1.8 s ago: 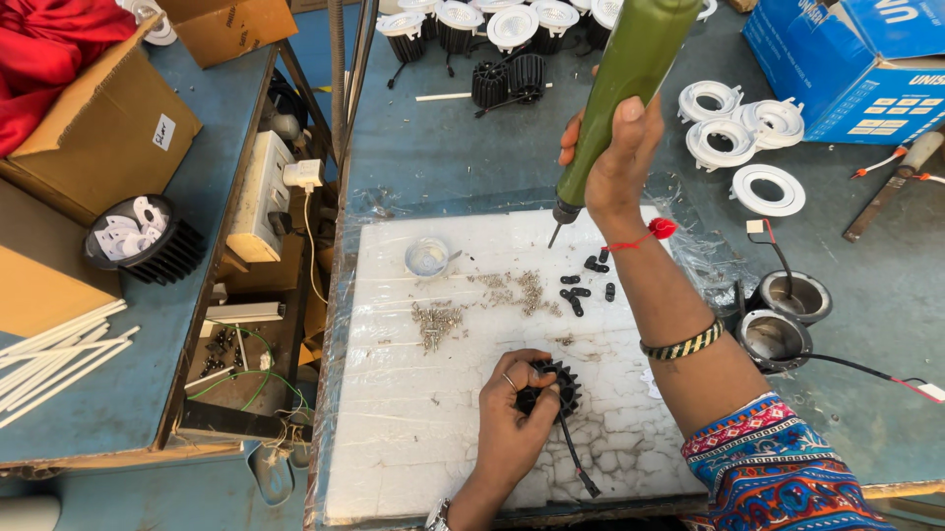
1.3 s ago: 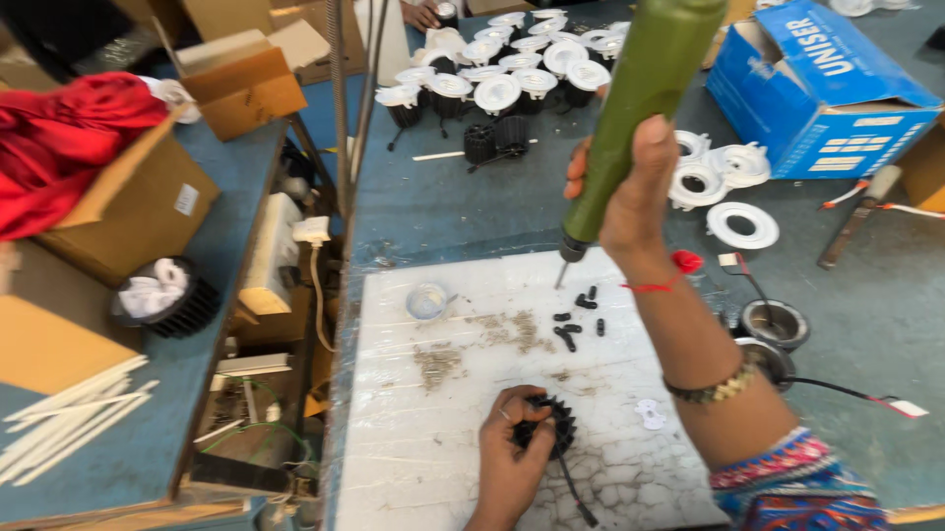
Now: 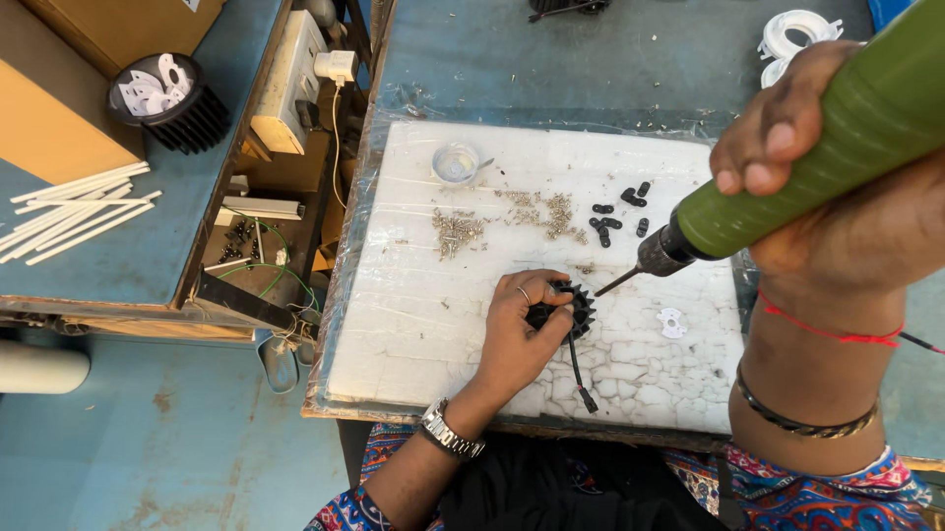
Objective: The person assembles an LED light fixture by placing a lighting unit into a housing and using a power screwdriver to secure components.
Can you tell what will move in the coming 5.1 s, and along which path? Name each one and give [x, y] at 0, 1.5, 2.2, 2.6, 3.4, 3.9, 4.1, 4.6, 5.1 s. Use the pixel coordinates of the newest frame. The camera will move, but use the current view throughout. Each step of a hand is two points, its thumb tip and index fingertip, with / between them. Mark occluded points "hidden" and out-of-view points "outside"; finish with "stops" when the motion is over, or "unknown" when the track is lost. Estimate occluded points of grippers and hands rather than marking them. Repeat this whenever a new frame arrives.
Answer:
green power screwdriver: [820, 155] [774, 142] hidden hidden hidden hidden hidden hidden hidden
left hand: [564, 313]/[563, 303] [569, 316]/[567, 308] [568, 318]/[565, 311] [568, 317]/[564, 309] [570, 328]/[568, 317] [598, 351]/[574, 310] [597, 343]/[577, 307] [585, 320]/[577, 302] [589, 317]/[575, 306]
right hand: outside/[800, 122] outside/[757, 166] unknown

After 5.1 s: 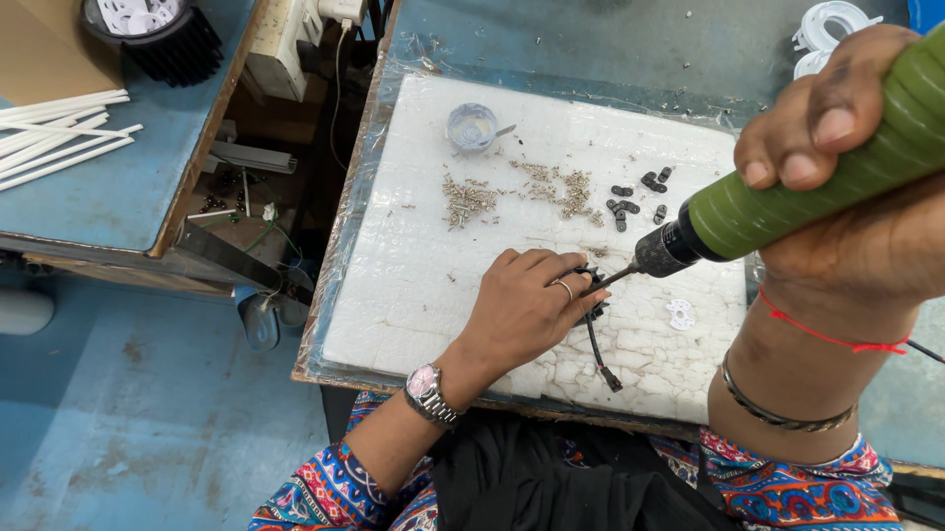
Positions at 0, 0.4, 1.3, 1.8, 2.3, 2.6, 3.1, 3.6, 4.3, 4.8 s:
green power screwdriver: hidden hidden hidden [887, 156] [876, 175] [876, 183] [872, 175] [862, 172] [878, 188] outside
left hand: [599, 300]/[585, 288] [598, 298]/[584, 288] [599, 297]/[576, 292] [576, 298]/[579, 288] [585, 300]/[571, 296] [583, 302]/[583, 294] [585, 301]/[587, 291] [584, 298]/[584, 289] stops

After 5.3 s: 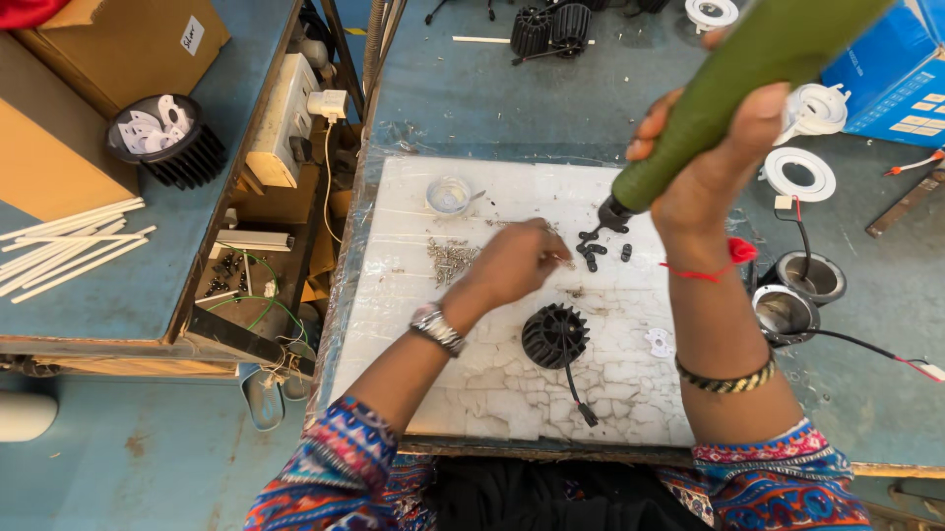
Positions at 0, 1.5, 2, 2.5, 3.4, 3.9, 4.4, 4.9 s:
green power screwdriver: [731, 81] [849, 58] [867, 59] [826, 70] [731, 148] [709, 161] [693, 190] [678, 172]
left hand: [557, 256]/[566, 251] [553, 318]/[537, 312] [553, 319]/[533, 315] [554, 316]/[535, 310] [557, 350]/[551, 315] [551, 354]/[547, 320] [550, 346]/[544, 311] [549, 352]/[542, 307]
right hand: [783, 108]/[703, 57] [932, 138]/[710, 68] [943, 139]/[719, 72] [898, 156]/[691, 80] [829, 192]/[692, 129] [856, 201]/[683, 141] [811, 221]/[653, 186] [755, 233]/[610, 164]

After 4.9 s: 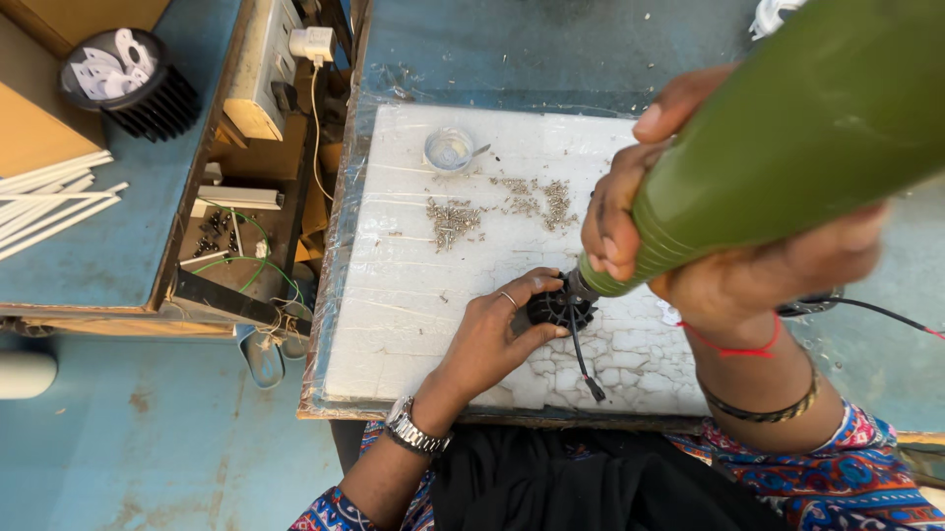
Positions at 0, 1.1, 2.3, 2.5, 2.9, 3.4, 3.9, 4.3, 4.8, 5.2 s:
green power screwdriver: [768, 148] [808, 74] hidden hidden outside stops
black finned light housing with cable: [561, 302] [588, 321] [866, 13] [788, 23] outside stops
black finned light housing with cable: [805, 304] [805, 304] [805, 304] [805, 304] [805, 304] [805, 304] [847, 288] [662, 355] [636, 343] [637, 311]
left hand: [561, 333]/[556, 284] [529, 293]/[581, 289] [603, 376]/[596, 302] [600, 375]/[592, 308] [608, 373]/[584, 320] [580, 359]/[569, 359] [596, 364]/[557, 380] [644, 394]/[651, 303] [585, 330]/[595, 305] [570, 305]/[577, 282]
right hand: [886, 241]/[660, 129] outside/[825, 39] outside [756, 21]/outside [653, 14]/outside outside [839, 315]/[846, 301] [661, 375]/[657, 359] [657, 398]/[662, 352] [709, 373]/[721, 363]

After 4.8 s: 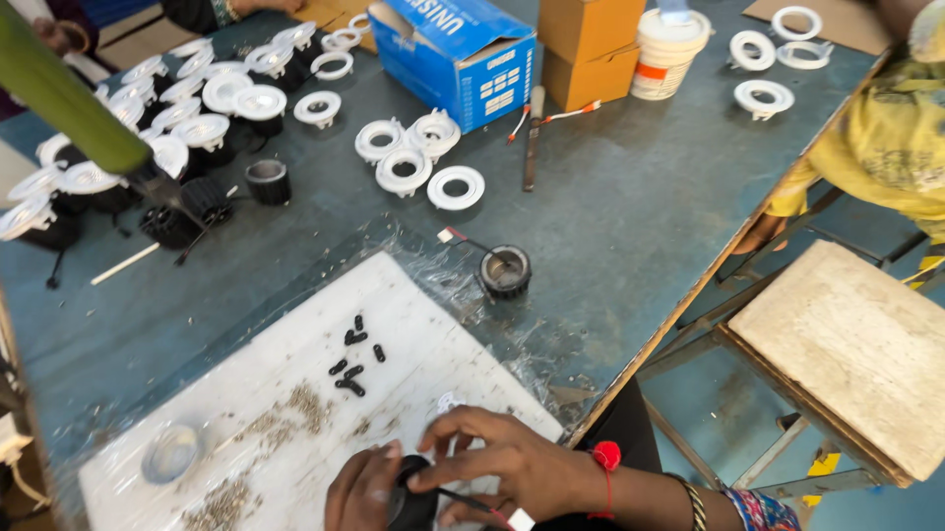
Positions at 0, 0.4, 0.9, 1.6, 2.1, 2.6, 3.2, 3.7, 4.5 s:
black finned light housing with cable: [411, 494] [398, 464] [381, 469] [350, 474] [386, 482] [389, 477] outside outside outside
left hand: [408, 478]/[395, 456] [393, 458]/[380, 438] [409, 473]/[405, 446] [379, 473]/[366, 451] [410, 489]/[402, 467] [408, 482]/[396, 463] outside/[352, 483] outside/[357, 482] [431, 510]/[364, 489]
right hand: [453, 528]/[424, 491] [464, 477]/[461, 466] [438, 483]/[442, 473] [430, 504]/[409, 477] [419, 498]/[425, 492] [404, 505]/[404, 489] [439, 524]/[422, 474] [424, 501]/[420, 486] [431, 502]/[403, 489]

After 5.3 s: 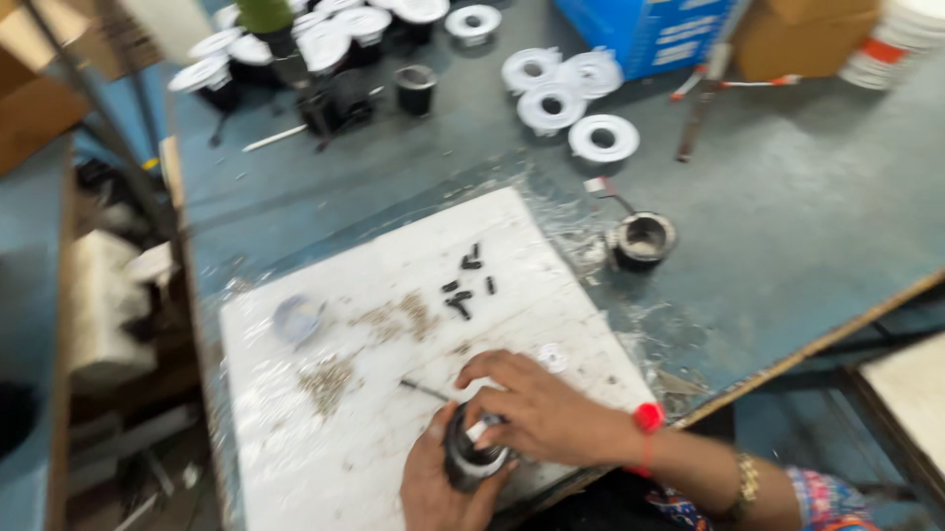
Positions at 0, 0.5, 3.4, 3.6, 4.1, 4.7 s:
black finned light housing with cable: [475, 447] [469, 438] hidden [444, 429] [467, 451] [473, 442]
left hand: [513, 468]/[458, 410] [448, 434]/[437, 427] [452, 409]/[443, 408] [450, 423]/[442, 423] [455, 459]/[450, 455] [463, 453]/[457, 446]
right hand: [486, 449]/[482, 424] [480, 455]/[475, 425] [474, 430]/[463, 416] [470, 447]/[470, 432] [468, 462]/[474, 442] [571, 340]/[568, 324]

